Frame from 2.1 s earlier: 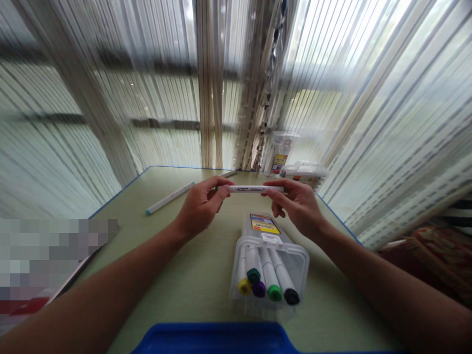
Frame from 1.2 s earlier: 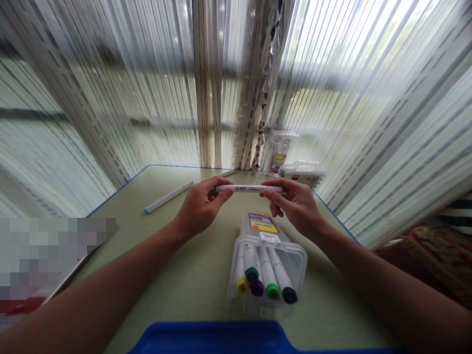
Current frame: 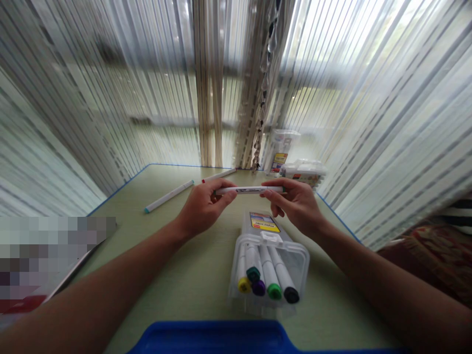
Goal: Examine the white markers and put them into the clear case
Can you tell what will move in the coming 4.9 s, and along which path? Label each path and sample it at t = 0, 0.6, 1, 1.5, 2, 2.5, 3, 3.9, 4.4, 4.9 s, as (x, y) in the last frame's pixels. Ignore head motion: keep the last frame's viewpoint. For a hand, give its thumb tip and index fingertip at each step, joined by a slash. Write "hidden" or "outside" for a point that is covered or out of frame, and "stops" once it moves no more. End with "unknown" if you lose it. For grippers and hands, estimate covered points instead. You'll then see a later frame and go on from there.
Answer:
left hand: (238, 194)/(238, 192) (239, 194)/(238, 192) (239, 193)/(238, 191) (239, 194)/(239, 191) (234, 190)/(237, 186) (229, 187)/(235, 186) (241, 194)/(238, 190) (238, 190)/(236, 185) (233, 184)/(234, 180) (239, 190)/(232, 187)
right hand: (262, 194)/(262, 188) (262, 193)/(262, 189) (263, 193)/(262, 188) (261, 197)/(262, 189) (265, 190)/(263, 186) (270, 187)/(265, 187) (261, 197)/(261, 188) (265, 190)/(263, 186) (270, 184)/(265, 182) (263, 191)/(264, 188)

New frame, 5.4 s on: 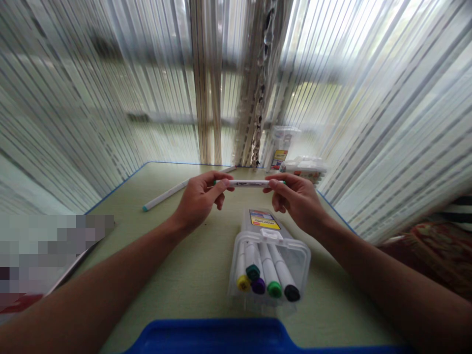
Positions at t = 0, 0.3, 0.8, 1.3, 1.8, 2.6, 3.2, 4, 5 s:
left hand: (233, 183)/(233, 181) (227, 177)/(230, 177) (221, 176)/(229, 175) (237, 184)/(232, 181) (239, 185)/(233, 183) (223, 172)/(230, 177) (235, 180)/(232, 180) (238, 185)/(233, 184) (223, 173)/(230, 176)
right hand: (269, 182)/(266, 183) (273, 178)/(267, 180) (278, 175)/(269, 176) (268, 183)/(266, 179) (267, 184)/(266, 182) (277, 174)/(268, 178) (272, 177)/(268, 182) (269, 183)/(267, 183) (278, 175)/(268, 178)

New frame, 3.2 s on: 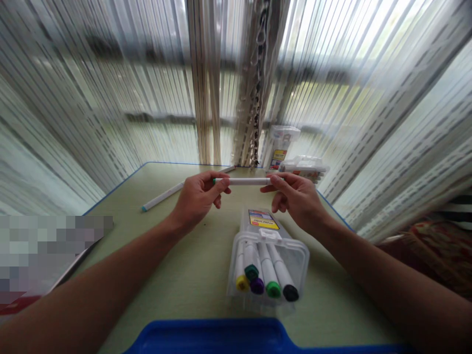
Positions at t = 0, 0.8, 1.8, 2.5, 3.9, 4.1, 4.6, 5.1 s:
left hand: (234, 180)/(231, 180) (237, 185)/(232, 184) (222, 173)/(229, 176) (232, 178)/(230, 180) (225, 172)/(229, 177) (223, 171)/(229, 177) (230, 177)/(230, 179) (238, 187)/(230, 185)
right hand: (271, 177)/(267, 181) (267, 183)/(266, 183) (277, 174)/(267, 177) (273, 176)/(268, 182) (275, 174)/(266, 177) (275, 174)/(266, 178) (274, 173)/(269, 181) (265, 186)/(269, 186)

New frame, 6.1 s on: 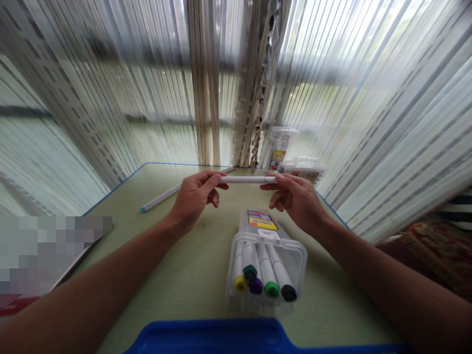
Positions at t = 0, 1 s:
left hand: (224, 177)/(228, 178) (233, 184)/(229, 181)

